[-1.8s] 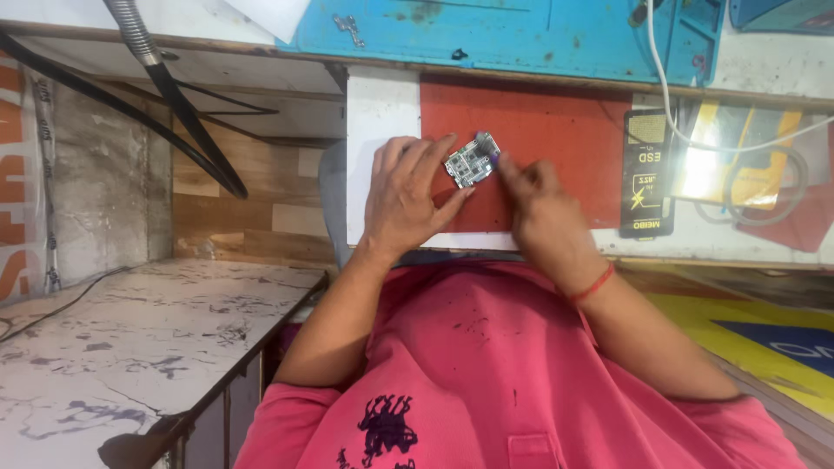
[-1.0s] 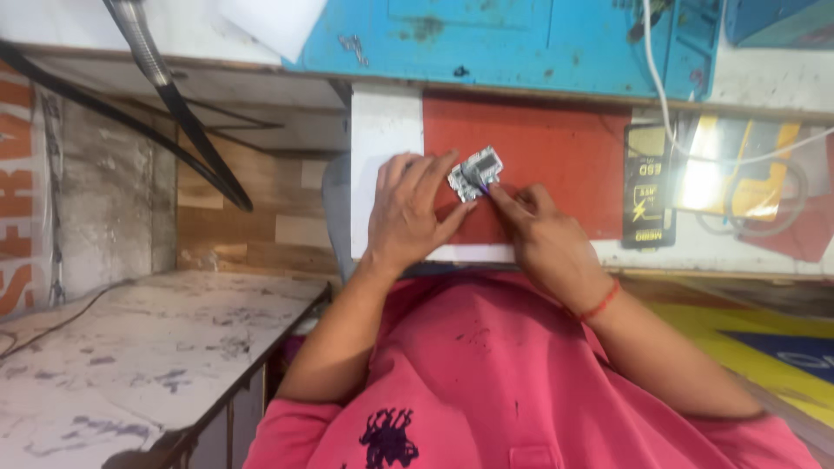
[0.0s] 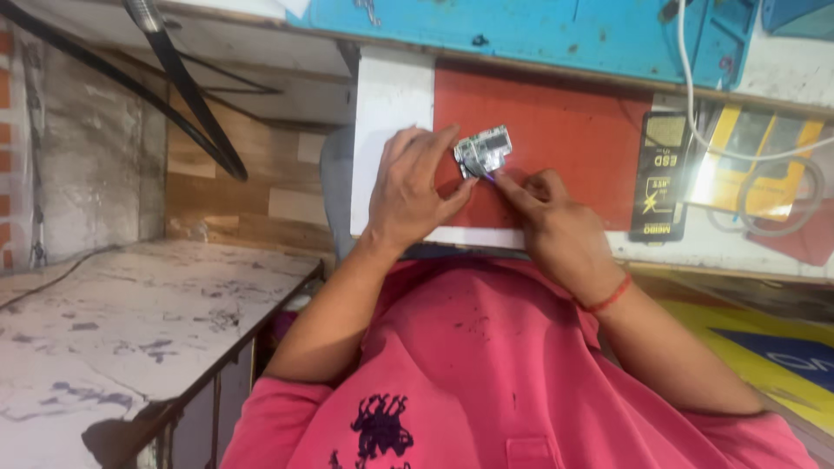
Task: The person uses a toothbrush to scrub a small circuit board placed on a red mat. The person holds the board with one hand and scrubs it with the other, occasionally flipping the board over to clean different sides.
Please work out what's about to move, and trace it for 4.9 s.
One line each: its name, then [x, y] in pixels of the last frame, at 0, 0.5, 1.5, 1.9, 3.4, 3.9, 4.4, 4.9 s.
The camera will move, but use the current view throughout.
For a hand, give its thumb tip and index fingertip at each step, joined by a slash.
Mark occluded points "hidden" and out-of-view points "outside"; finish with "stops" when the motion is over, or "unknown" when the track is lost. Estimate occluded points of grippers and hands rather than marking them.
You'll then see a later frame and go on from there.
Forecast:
purple toothbrush: [489, 175] [483, 171] [483, 176] [502, 146] [503, 160] [484, 173] [491, 165] [490, 174]
left hand: [464, 177]/[449, 124] [472, 182]/[454, 125] [472, 183]/[458, 128] [475, 189]/[467, 131] [478, 186]/[459, 129] stops
right hand: [531, 205]/[499, 170] [527, 197]/[495, 162] [529, 202]/[498, 162] [534, 189]/[513, 152] [538, 198]/[513, 157] [528, 201]/[494, 166] [534, 204]/[500, 161] [529, 213]/[499, 171]

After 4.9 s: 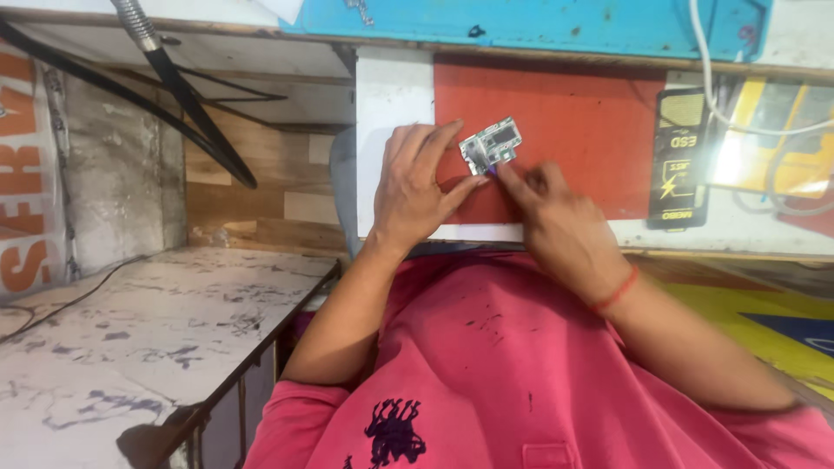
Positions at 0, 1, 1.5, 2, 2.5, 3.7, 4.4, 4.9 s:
purple toothbrush: [493, 168] [519, 130] [511, 121] [506, 131] [512, 139] [490, 156] [494, 140] [491, 140]
right hand: [535, 206]/[502, 164] [555, 186]/[524, 140] [551, 173]/[521, 129] [544, 179]/[515, 135] [555, 180]/[521, 139] [534, 192]/[496, 152] [533, 182]/[501, 144] [533, 183]/[498, 143]

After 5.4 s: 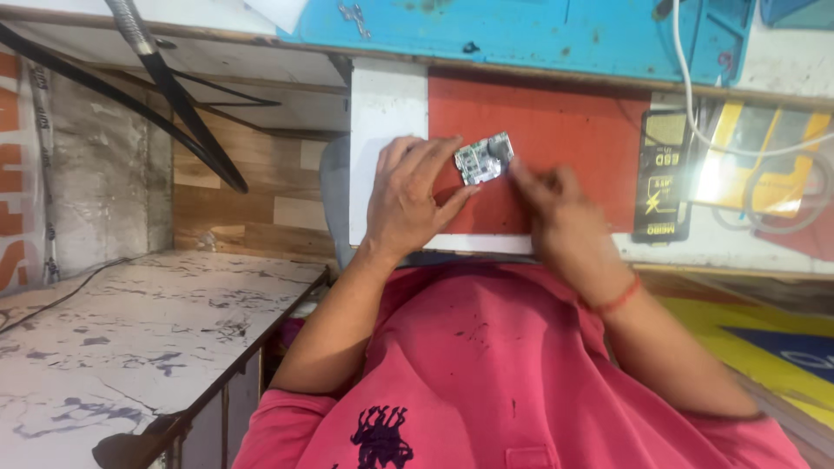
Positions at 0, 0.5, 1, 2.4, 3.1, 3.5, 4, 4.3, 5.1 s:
small green circuit board: [483, 159] [484, 163] [484, 165] [498, 197] [506, 165] stops
purple toothbrush: [509, 160] [510, 164] [499, 175] [509, 194] [530, 144] [503, 182] [505, 181] [513, 170] [507, 183]
left hand: [479, 190]/[460, 139] [473, 191]/[459, 140] [475, 192]/[459, 144] [492, 221]/[475, 178] [492, 201]/[476, 162] [492, 198]/[475, 159] [490, 199]/[474, 156] [490, 195]/[474, 160] [488, 196]/[471, 151]
right hand: [547, 212]/[517, 166] [541, 202]/[519, 160] [547, 208]/[513, 172] [562, 225]/[523, 182] [565, 205]/[532, 164] [553, 211]/[517, 171] [548, 208]/[517, 171] [556, 201]/[520, 164] [541, 219]/[508, 177]

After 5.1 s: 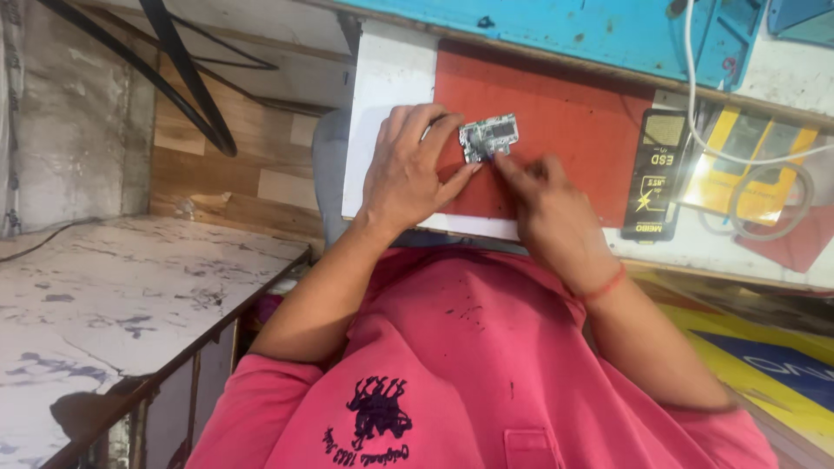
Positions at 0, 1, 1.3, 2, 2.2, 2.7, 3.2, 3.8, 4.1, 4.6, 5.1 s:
purple toothbrush: [491, 155] [506, 141] [520, 131] [519, 113] [504, 156] [483, 149] [503, 157] [492, 139] [514, 136] stops
right hand: [522, 194]/[492, 149] [533, 176]/[514, 136] [540, 180]/[522, 142] [533, 160]/[525, 121] [524, 180]/[511, 140] [536, 177]/[502, 140] [541, 189]/[511, 143] [524, 184]/[501, 141] [545, 189]/[518, 148] [537, 188]/[519, 141] [540, 194]/[511, 145]

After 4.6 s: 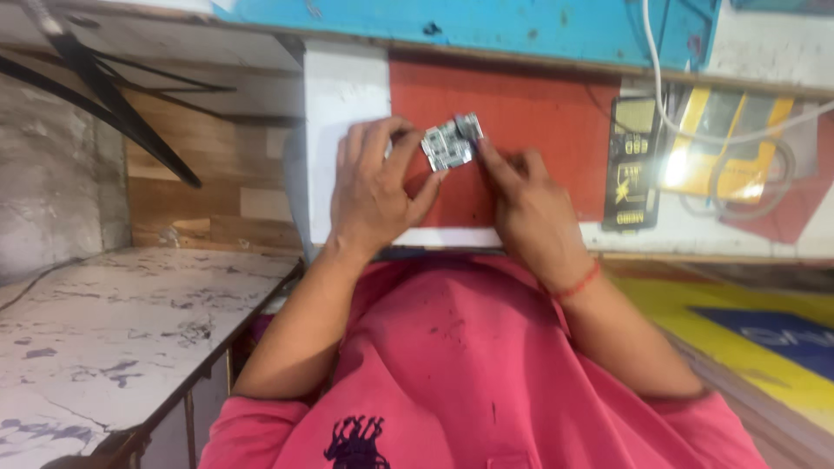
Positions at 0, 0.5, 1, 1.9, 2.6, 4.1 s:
purple toothbrush: [477, 142] [478, 147] [476, 133] [469, 165] [452, 157] [476, 139]
right hand: [510, 194]/[485, 148] [513, 200]/[477, 153] [512, 179]/[478, 146] [508, 200]/[460, 153] [495, 189]/[456, 152] [509, 180]/[483, 138]

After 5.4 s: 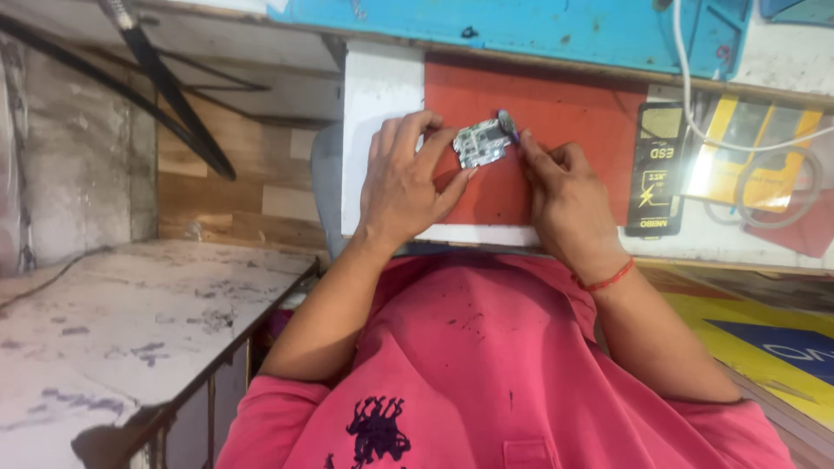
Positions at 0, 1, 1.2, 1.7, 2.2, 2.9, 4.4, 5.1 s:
small green circuit board: [482, 142] [471, 145] [471, 145] [471, 145] [472, 134] [471, 139] [468, 134] [463, 133]
purple toothbrush: [516, 135] [464, 215] [448, 193] [461, 192] [450, 175] [451, 160] [442, 133] [452, 148]
left hand: [471, 172]/[455, 130] [448, 230]/[463, 212] [434, 217]/[444, 202] [446, 218]/[454, 200] [413, 208]/[436, 183] [429, 194]/[436, 149] [415, 185]/[431, 148] [420, 181]/[435, 145]
right hand: [533, 174]/[522, 139] [526, 227]/[502, 193] [536, 319]/[509, 285] [511, 294]/[485, 250] [492, 156]/[486, 111] [487, 153]/[487, 116] [499, 143]/[495, 116] [497, 138]/[490, 105]

